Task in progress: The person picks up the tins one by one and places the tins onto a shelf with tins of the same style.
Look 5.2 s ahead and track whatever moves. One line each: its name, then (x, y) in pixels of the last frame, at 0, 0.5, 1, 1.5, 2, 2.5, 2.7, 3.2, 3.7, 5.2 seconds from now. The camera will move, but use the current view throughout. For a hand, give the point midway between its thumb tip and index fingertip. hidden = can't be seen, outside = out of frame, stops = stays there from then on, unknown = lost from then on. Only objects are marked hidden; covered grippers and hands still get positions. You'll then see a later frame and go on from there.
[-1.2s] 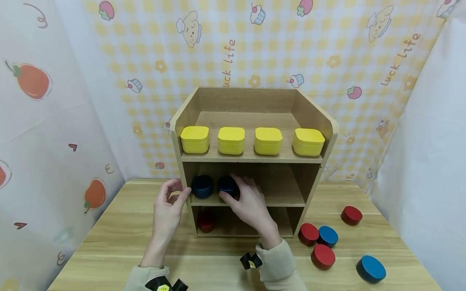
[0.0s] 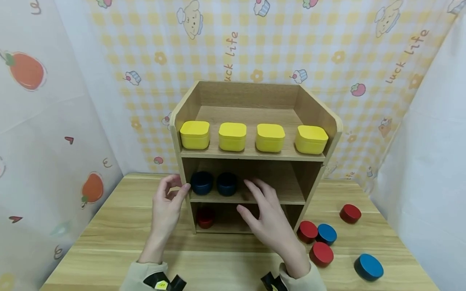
round blue tin: (369, 268) (369, 268) (369, 268) (369, 268) (369, 268) (369, 268) (369, 268) (369, 267) (368, 267) (324, 246)
right hand: (239, 196) (258, 214) (278, 230) (309, 253) (348, 271) (360, 269) (362, 268) (366, 267) (368, 267) (319, 248)

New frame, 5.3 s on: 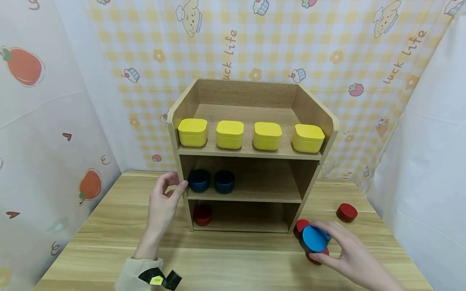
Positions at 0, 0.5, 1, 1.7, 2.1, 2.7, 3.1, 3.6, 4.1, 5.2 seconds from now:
round blue tin: (314, 240) (290, 217) (269, 195) (256, 182) (253, 182) stops
right hand: (309, 242) (286, 219) (264, 195) (251, 182) (248, 181) (247, 181) (247, 181) (247, 183) (260, 198) (325, 223)

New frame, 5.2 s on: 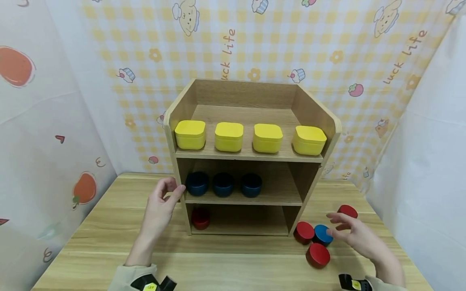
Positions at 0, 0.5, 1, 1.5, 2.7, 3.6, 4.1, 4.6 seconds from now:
round blue tin: (323, 235) (323, 235) (323, 234) (329, 228) (320, 218) (286, 197) (284, 191) (282, 187)
right hand: (326, 226) (325, 238) (320, 236) (325, 230) (316, 219) (282, 198) (283, 190) (281, 187)

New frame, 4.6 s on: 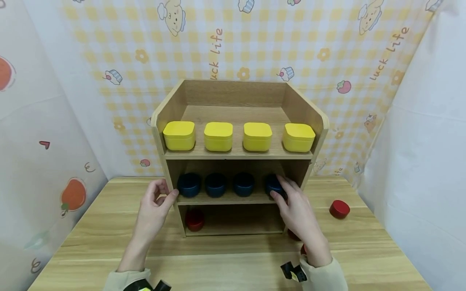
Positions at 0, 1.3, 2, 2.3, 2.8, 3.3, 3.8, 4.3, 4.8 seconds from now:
round red tin: (339, 209) (339, 209) (339, 209) (339, 209) (339, 209) (338, 209) (339, 211) (338, 213) (332, 216)
right hand: (273, 185) (282, 194) (323, 198) (328, 209) (336, 210) (338, 209) (337, 212) (336, 214) (330, 217)

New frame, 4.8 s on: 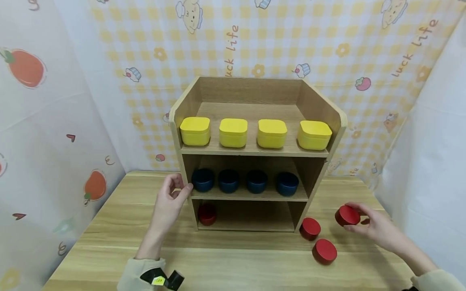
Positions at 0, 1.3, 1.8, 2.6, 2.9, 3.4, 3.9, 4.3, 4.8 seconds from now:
round red tin: (347, 216) (287, 233) (255, 235) (239, 219) (233, 215) stops
right hand: (345, 218) (282, 237) (249, 239) (233, 221) (227, 217) stops

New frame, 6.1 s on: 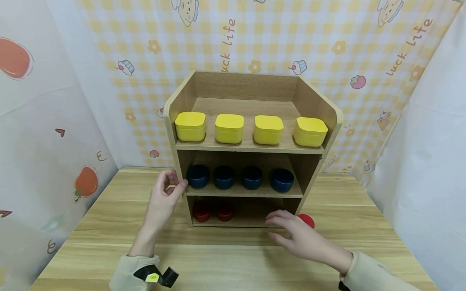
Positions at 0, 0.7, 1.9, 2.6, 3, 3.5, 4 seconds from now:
round red tin: (319, 245) (319, 245) (317, 249) (305, 247) (286, 238) (260, 225) (252, 214)
right hand: (264, 233) (302, 241) (314, 254) (300, 250) (281, 240) (255, 226) (247, 213)

